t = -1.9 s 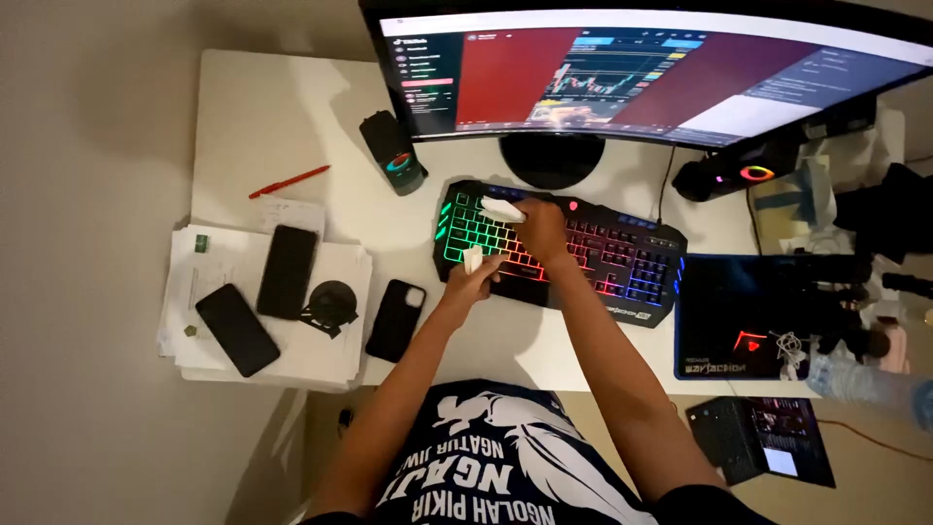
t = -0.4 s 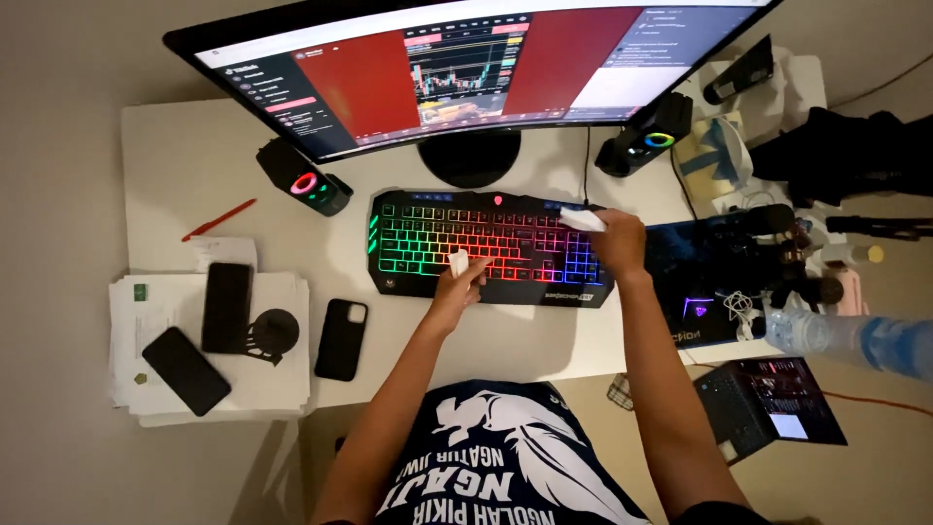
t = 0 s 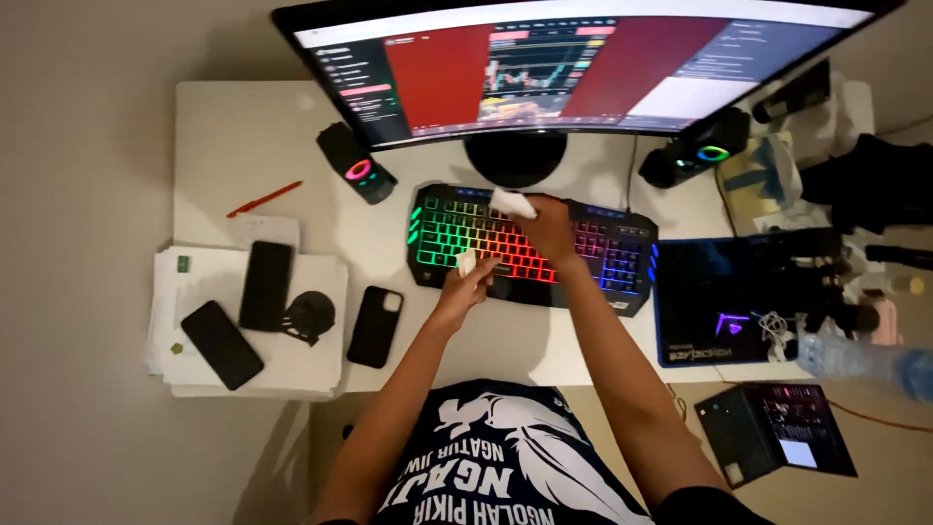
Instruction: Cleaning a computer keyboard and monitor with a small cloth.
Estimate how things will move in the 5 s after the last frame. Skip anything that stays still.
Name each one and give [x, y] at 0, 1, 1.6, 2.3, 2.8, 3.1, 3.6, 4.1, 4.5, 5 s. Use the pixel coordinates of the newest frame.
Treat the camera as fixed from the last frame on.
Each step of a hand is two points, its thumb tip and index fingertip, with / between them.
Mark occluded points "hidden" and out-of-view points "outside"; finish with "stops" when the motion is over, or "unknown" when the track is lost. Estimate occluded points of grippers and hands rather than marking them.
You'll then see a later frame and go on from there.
white square wipe: [512, 203] [470, 213] [529, 220] [605, 225] [584, 211] [574, 221] [567, 263] [575, 259] [587, 249] [577, 244]
small folded white tissue: [466, 262] [451, 262] [490, 257] [529, 258] [510, 263] [497, 264] stops
left hand: [489, 263]/[499, 262] [473, 262]/[482, 265] [515, 260]/[519, 261] [556, 263]/[560, 266] [535, 266]/[538, 271] [522, 268]/[523, 272] stops
right hand: [510, 216]/[512, 204] [484, 217]/[476, 210] [542, 229]/[535, 214] [618, 232]/[611, 221] [569, 222]/[580, 223] [563, 231]/[572, 224] [558, 274]/[566, 266] [567, 267]/[574, 260] [580, 265]/[586, 260] [571, 263]/[582, 267]

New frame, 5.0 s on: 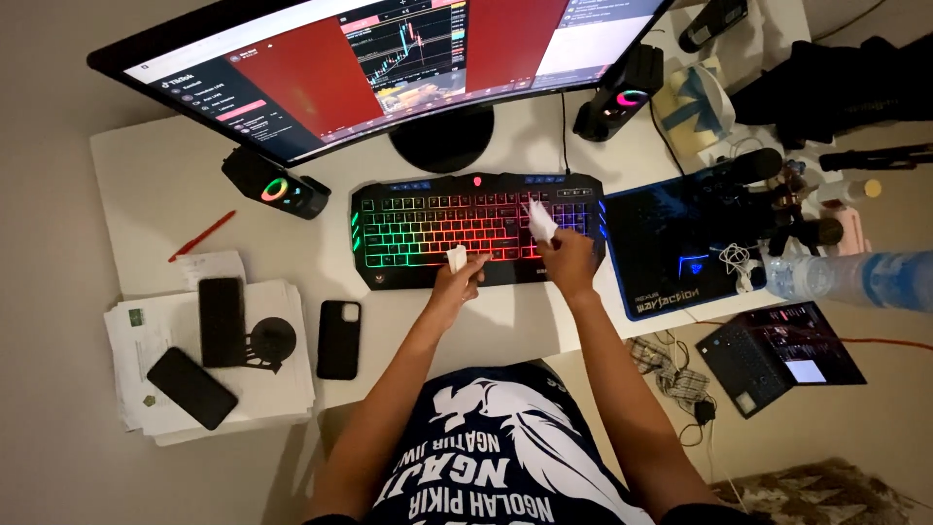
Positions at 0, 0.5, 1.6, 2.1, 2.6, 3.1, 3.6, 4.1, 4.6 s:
white square wipe: [541, 222] [535, 235] [406, 202] [423, 202] [478, 197] [550, 192] [514, 208] [481, 226] [476, 226]
small folded white tissue: [456, 258] [450, 259] [395, 272] [407, 265] [434, 254] [463, 248] [449, 235] [424, 244] [422, 245]
left hand: [483, 257]/[487, 262] [476, 258]/[485, 259] [419, 265]/[428, 270] [432, 261]/[436, 266] [459, 253]/[465, 255] [489, 249]/[497, 250] [483, 229]/[484, 227] [451, 236]/[450, 246] [447, 239]/[448, 248]
right hand: [538, 242]/[550, 243] [532, 254]/[539, 245] [409, 213]/[412, 203] [440, 213]/[435, 205] [487, 204]/[487, 193] [555, 204]/[555, 195] [508, 230]/[507, 215] [480, 249]/[480, 237] [475, 253]/[477, 248]

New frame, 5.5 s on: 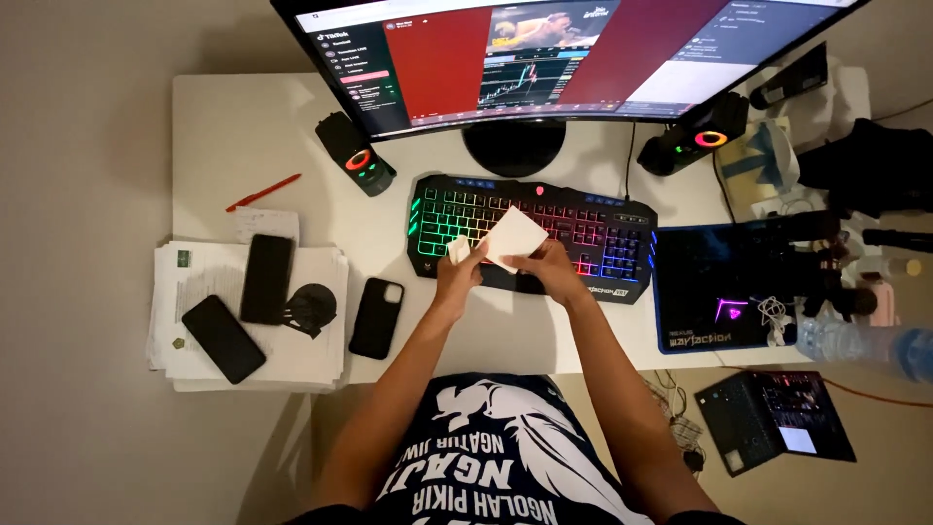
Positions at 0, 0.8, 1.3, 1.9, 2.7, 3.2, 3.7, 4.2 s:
white square wipe: [513, 238] [463, 197] [466, 198] [516, 201] [538, 208] [505, 203] [564, 205] [535, 207]
small folded white tissue: [458, 249] [444, 263] [442, 261] [451, 257] [454, 252] [455, 253] [472, 251] [468, 253]
left hand: [484, 246]/[476, 258] [466, 263]/[473, 265] [463, 262]/[473, 261] [478, 256]/[485, 260] [479, 253]/[489, 255] [479, 253]/[489, 255] [497, 254]/[504, 256] [493, 255]/[500, 258]
right hand: [506, 260]/[508, 254] [463, 213]/[472, 204] [475, 211]/[486, 206] [519, 214]/[526, 203] [541, 219]/[546, 205] [510, 212]/[512, 201] [572, 218]/[573, 210] [542, 218]/[543, 206]

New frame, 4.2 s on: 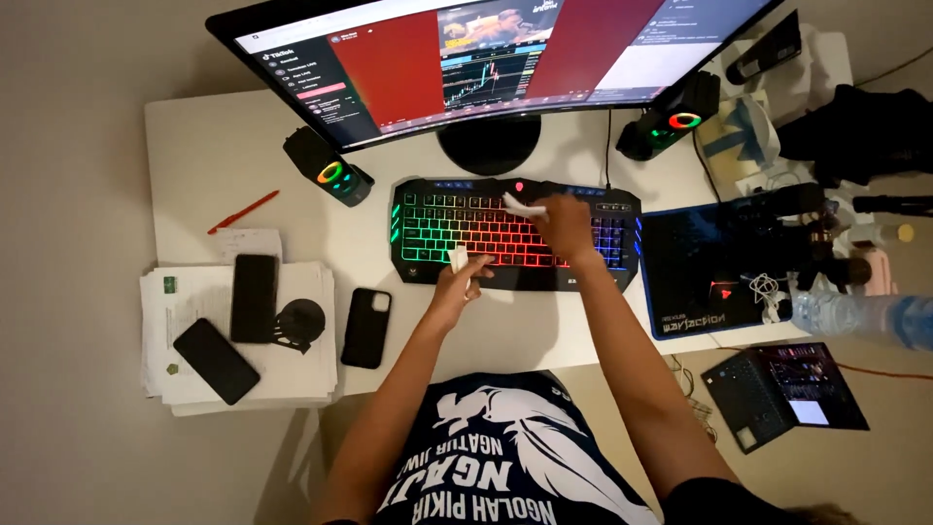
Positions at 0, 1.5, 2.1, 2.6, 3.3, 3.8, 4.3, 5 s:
white square wipe: [522, 207] [487, 201] [537, 191] [541, 186] [535, 193] [579, 199] [591, 201] [560, 207]
small folded white tissue: [458, 258] [447, 261] [457, 259] [453, 262] [460, 261] [465, 259] [467, 258] [477, 259]
left hand: [482, 259]/[490, 261] [471, 261]/[478, 265] [481, 261]/[490, 265] [477, 262]/[486, 264] [483, 261]/[494, 263] [490, 261]/[497, 264] [493, 261]/[497, 264] [503, 263]/[510, 265]
right hand: [529, 218]/[530, 206] [484, 220]/[491, 213] [526, 206]/[532, 197] [530, 201]/[537, 196] [526, 207]/[531, 200] [565, 211]/[575, 208] [579, 214]/[591, 220] [552, 219]/[558, 212]

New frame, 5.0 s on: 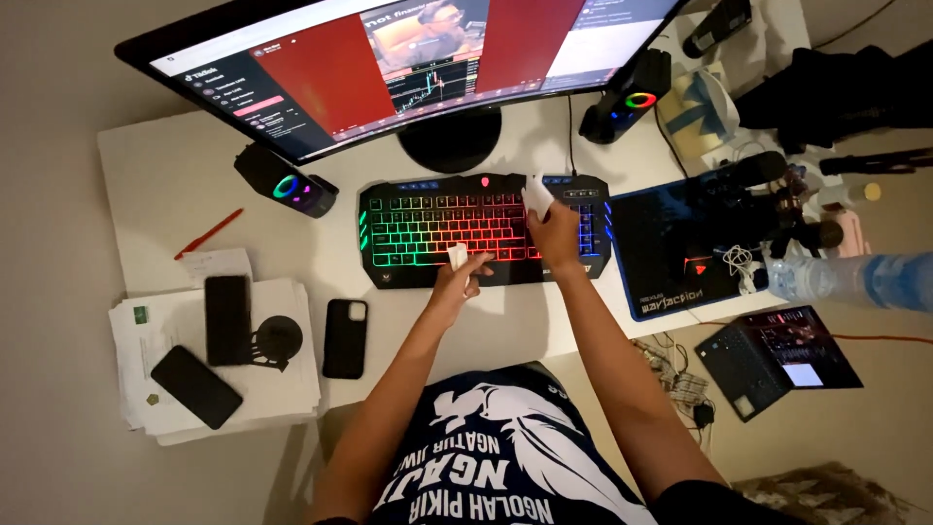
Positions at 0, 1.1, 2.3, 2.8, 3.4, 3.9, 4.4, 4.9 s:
white square wipe: [536, 195] [566, 188] [569, 239] [542, 201] [563, 205] [541, 228] [578, 226] [564, 234]
right hand: [529, 208]/[535, 201] [556, 204]/[567, 201] [562, 258]/[572, 255] [547, 214]/[548, 203] [557, 224]/[565, 217] [535, 246]/[540, 240] [567, 244]/[575, 241] [560, 251]/[568, 245]

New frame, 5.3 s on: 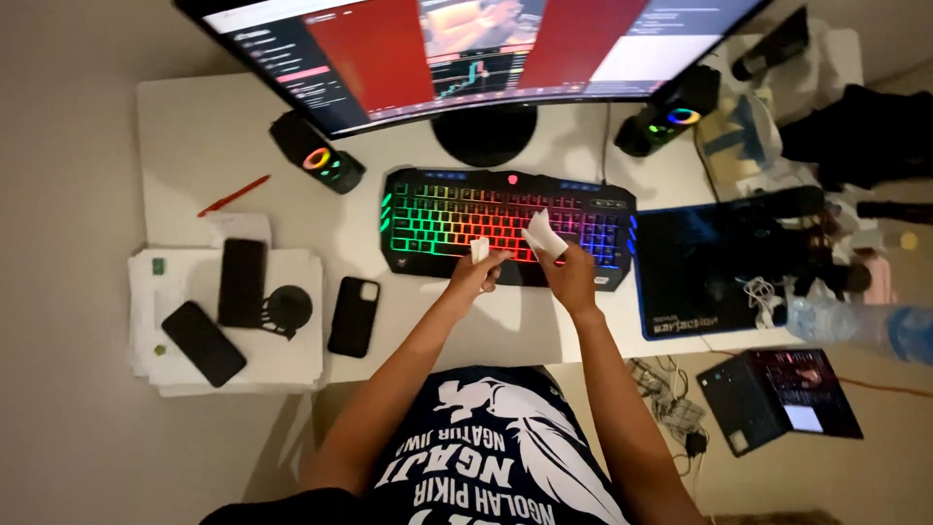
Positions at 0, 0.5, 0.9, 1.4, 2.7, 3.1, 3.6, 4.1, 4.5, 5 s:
white square wipe: [542, 235] [520, 242] [495, 249] [502, 245] [492, 251] [491, 254] [494, 256] [491, 256] [493, 252] [519, 244]
small folded white tissue: [480, 249] [458, 244] [448, 242] [454, 239] [446, 241] [445, 240] [450, 239] [446, 241] [449, 239] [458, 251]
left hand: [504, 253]/[505, 263] [482, 241]/[487, 255] [475, 244]/[465, 255] [481, 250]/[477, 251] [479, 248]/[470, 249] [476, 238]/[475, 247] [481, 244]/[473, 248] [478, 243]/[475, 245] [477, 239]/[476, 241] [461, 229]/[483, 232]
right hand: [538, 249]/[546, 241] [508, 259]/[514, 249] [503, 252]/[502, 245] [512, 242]/[516, 235] [519, 238]/[512, 232] [501, 245]/[509, 245] [502, 243]/[510, 253] [500, 247]/[506, 259] [499, 249]/[501, 252] [523, 238]/[540, 214]

